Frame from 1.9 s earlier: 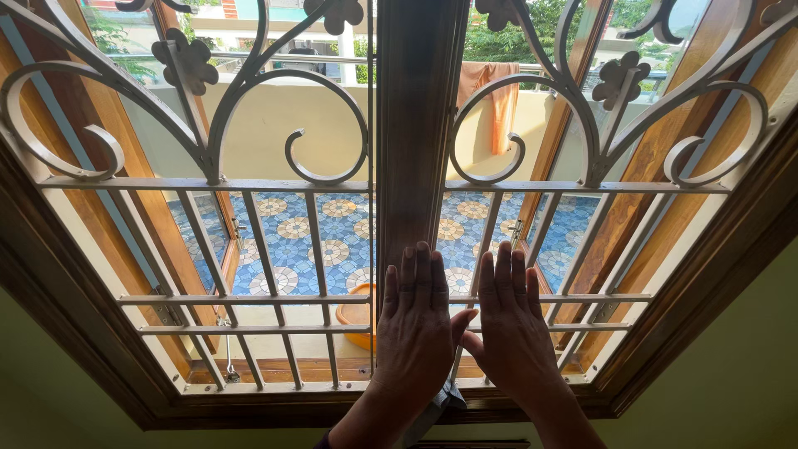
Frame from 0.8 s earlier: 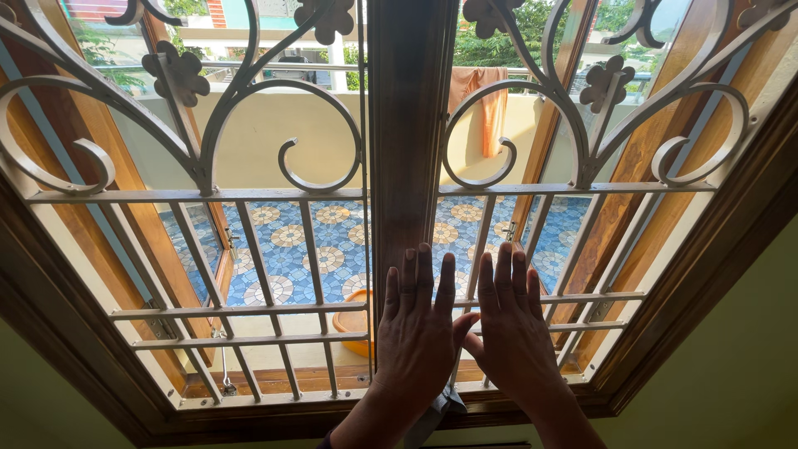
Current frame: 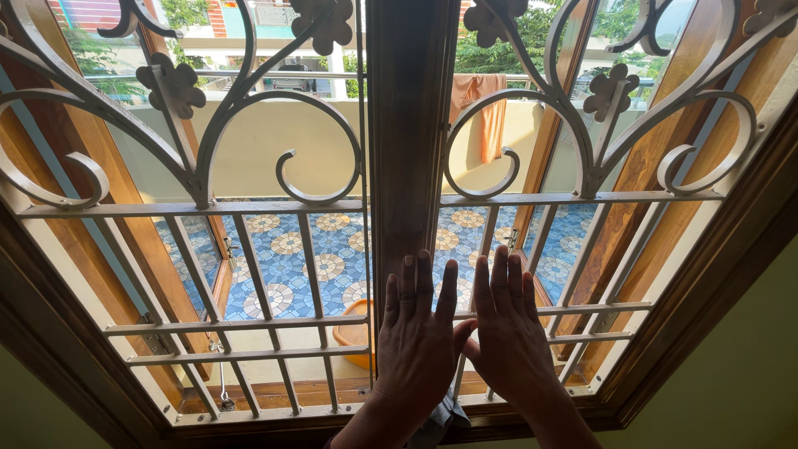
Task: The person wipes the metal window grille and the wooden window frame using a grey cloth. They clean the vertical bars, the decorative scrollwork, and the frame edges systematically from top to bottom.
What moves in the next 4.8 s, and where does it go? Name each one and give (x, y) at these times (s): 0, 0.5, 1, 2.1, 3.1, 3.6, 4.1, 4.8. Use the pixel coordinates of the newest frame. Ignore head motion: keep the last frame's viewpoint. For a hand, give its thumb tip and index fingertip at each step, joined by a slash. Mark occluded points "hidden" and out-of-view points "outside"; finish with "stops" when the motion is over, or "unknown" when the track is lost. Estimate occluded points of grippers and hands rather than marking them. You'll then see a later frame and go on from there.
grey cloth: (440, 418) (440, 418) (444, 394) (475, 427) (484, 362) (464, 312) (456, 327) (422, 229)
left hand: (478, 323)/(449, 263) (455, 316)/(418, 260) (427, 405)/(392, 352) (465, 433)/(472, 423) (435, 377)/(427, 379) (459, 326)/(452, 303) (449, 329)/(448, 310) (445, 253)/(428, 225)
right hand: (451, 336)/(485, 259) (462, 338)/(487, 294) (437, 428)/(434, 406) (484, 434)/(481, 400) (503, 368)/(511, 350) (468, 320)/(476, 301) (474, 328)/(477, 310) (439, 231)/(446, 225)

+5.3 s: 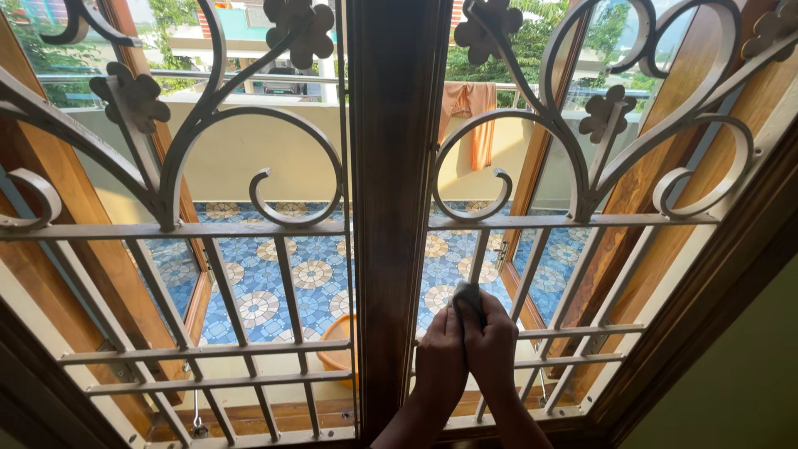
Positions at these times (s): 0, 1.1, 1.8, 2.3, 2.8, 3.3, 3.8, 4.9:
grey cloth: (468, 303) (386, 258) (401, 359) (407, 348) (423, 365) (378, 325) (375, 203) (373, 320)
left hand: (460, 326)/(451, 303) (394, 275)/(387, 253) (389, 363)/(383, 343) (390, 351)/(384, 334) (430, 396)/(401, 346) (364, 332)/(352, 308) (345, 291)/(313, 255) (327, 311)/(321, 285)
right hand: (465, 303)/(467, 290) (387, 259)/(396, 232) (417, 354)/(420, 342) (432, 353)/(431, 341) (450, 338)/(441, 331) (359, 355)/(379, 312) (333, 220)/(353, 178) (331, 332)/(359, 308)

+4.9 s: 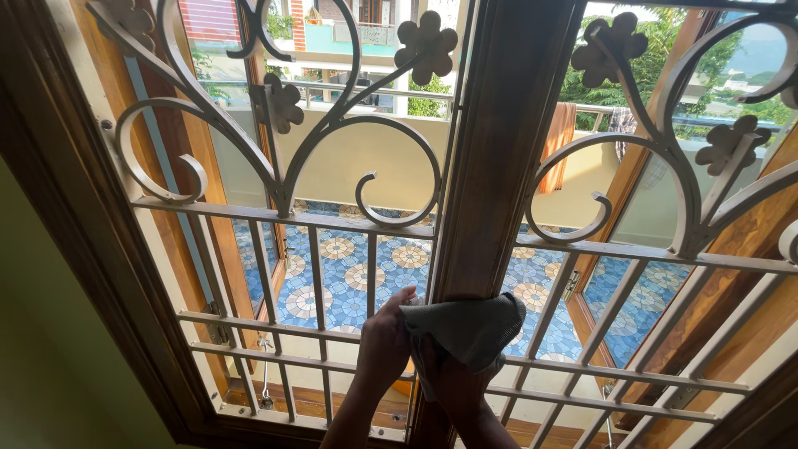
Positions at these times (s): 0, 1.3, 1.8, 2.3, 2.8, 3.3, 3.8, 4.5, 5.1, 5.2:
grey cloth: (464, 331) (468, 239) (458, 336) (466, 281) (498, 184) (467, 281) (452, 337) (467, 221) (456, 340) (458, 352)
left hand: (415, 313)/(412, 288) (404, 307)/(411, 322) (404, 301)/(404, 286) (404, 298)/(405, 283) (430, 307)/(415, 292) (437, 337)/(419, 354) (429, 347)/(426, 340) (415, 331)/(407, 322) (427, 356)/(421, 339) (429, 353)/(423, 327)
right hand: (420, 336)/(449, 316) (432, 241)/(474, 199) (407, 352)/(417, 323) (432, 294)/(451, 261) (452, 201)/(483, 146) (435, 297)/(453, 262) (434, 353)/(441, 331) (431, 232)/(475, 180) (423, 338)/(451, 306) (420, 346)/(447, 316)

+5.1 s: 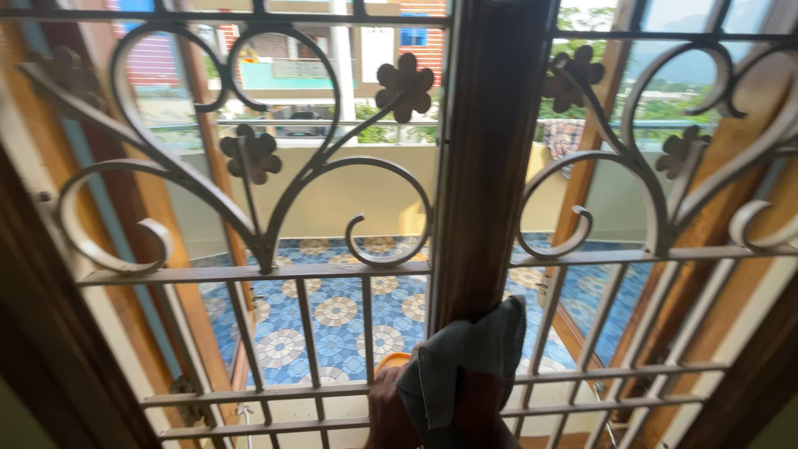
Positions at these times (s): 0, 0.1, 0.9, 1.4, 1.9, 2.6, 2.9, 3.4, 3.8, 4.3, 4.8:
grey cloth: (464, 362) (468, 374) (472, 351) (459, 397) (468, 409) (476, 420) (490, 418) (492, 414) (496, 423) (483, 423) (486, 388)
left hand: (433, 384)/(423, 367) (436, 380)/(424, 355) (436, 396)/(408, 358) (431, 386)/(391, 335) (440, 379)/(403, 336) (457, 385)/(420, 344) (462, 382)/(424, 346) (471, 381)/(433, 343) (480, 383)/(439, 342) (462, 381)/(428, 343) (468, 373)/(445, 339)
right hand: (430, 366)/(452, 327) (428, 375)/(451, 339) (440, 329)/(448, 314) (430, 424)/(447, 398) (697, 340)/(686, 335) (644, 329)/(632, 314) (644, 314)/(635, 298) (643, 315)/(641, 302) (649, 316)/(644, 307) (650, 324)/(634, 301) (554, 315)/(551, 299)

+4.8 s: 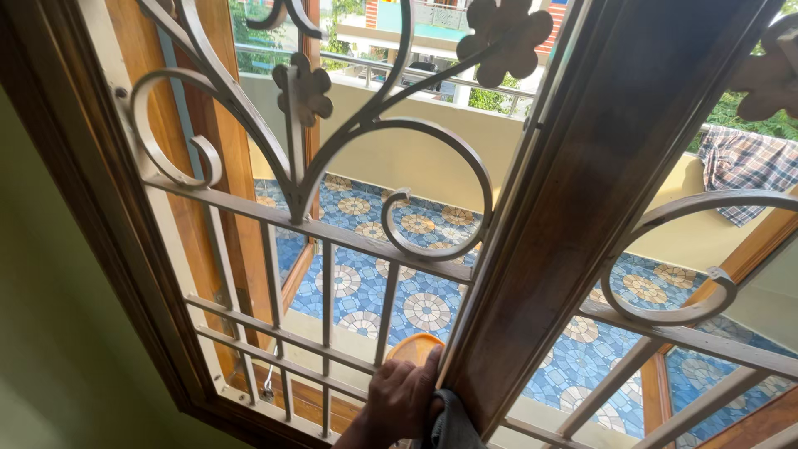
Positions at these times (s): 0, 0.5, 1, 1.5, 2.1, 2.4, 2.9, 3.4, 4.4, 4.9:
grey cloth: (454, 424) (463, 424) (341, 399) (254, 342) (327, 398) (273, 367) (235, 322) (327, 226) (328, 336) (247, 316)
left hand: (440, 397)/(437, 347) (455, 382)/(452, 350) (293, 404)/(294, 385) (232, 391)/(231, 377) (265, 411)/(274, 385) (249, 380)/(264, 349) (192, 331)/(180, 311) (259, 262)/(245, 200) (297, 345)/(304, 324) (205, 344)/(208, 314)
right hand: (619, 383)/(624, 362) (483, 421)/(489, 396) (359, 414)/(365, 394) (249, 358)/(259, 334) (336, 399)/(344, 392) (284, 384)/(297, 367) (235, 351)/(277, 317) (323, 281)/(357, 254) (302, 358)/(330, 349) (265, 339)/(264, 313)

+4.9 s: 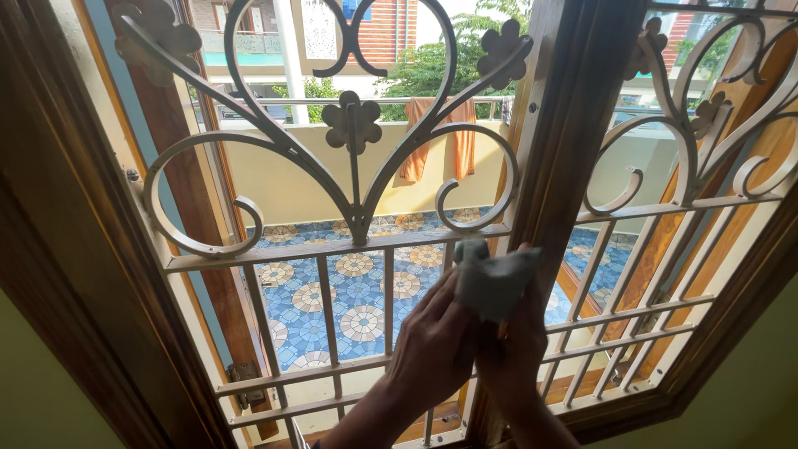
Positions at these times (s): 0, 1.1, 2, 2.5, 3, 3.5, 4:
grey cloth: (494, 282) (490, 218) (429, 159) (433, 84) (389, 126) (425, 97) (385, 31)
left hand: (483, 318)/(484, 289) (489, 224)/(488, 208) (413, 31)/outside (371, 59)/outside (335, 84)/outside (335, 79)/outside (339, 87)/(332, 5)
right hand: (479, 309)/(508, 270) (494, 245)/(497, 206) (448, 154)/(447, 111) (432, 95)/(447, 41) (375, 99)/(390, 66) (432, 121)/(420, 72) (383, 12)/outside

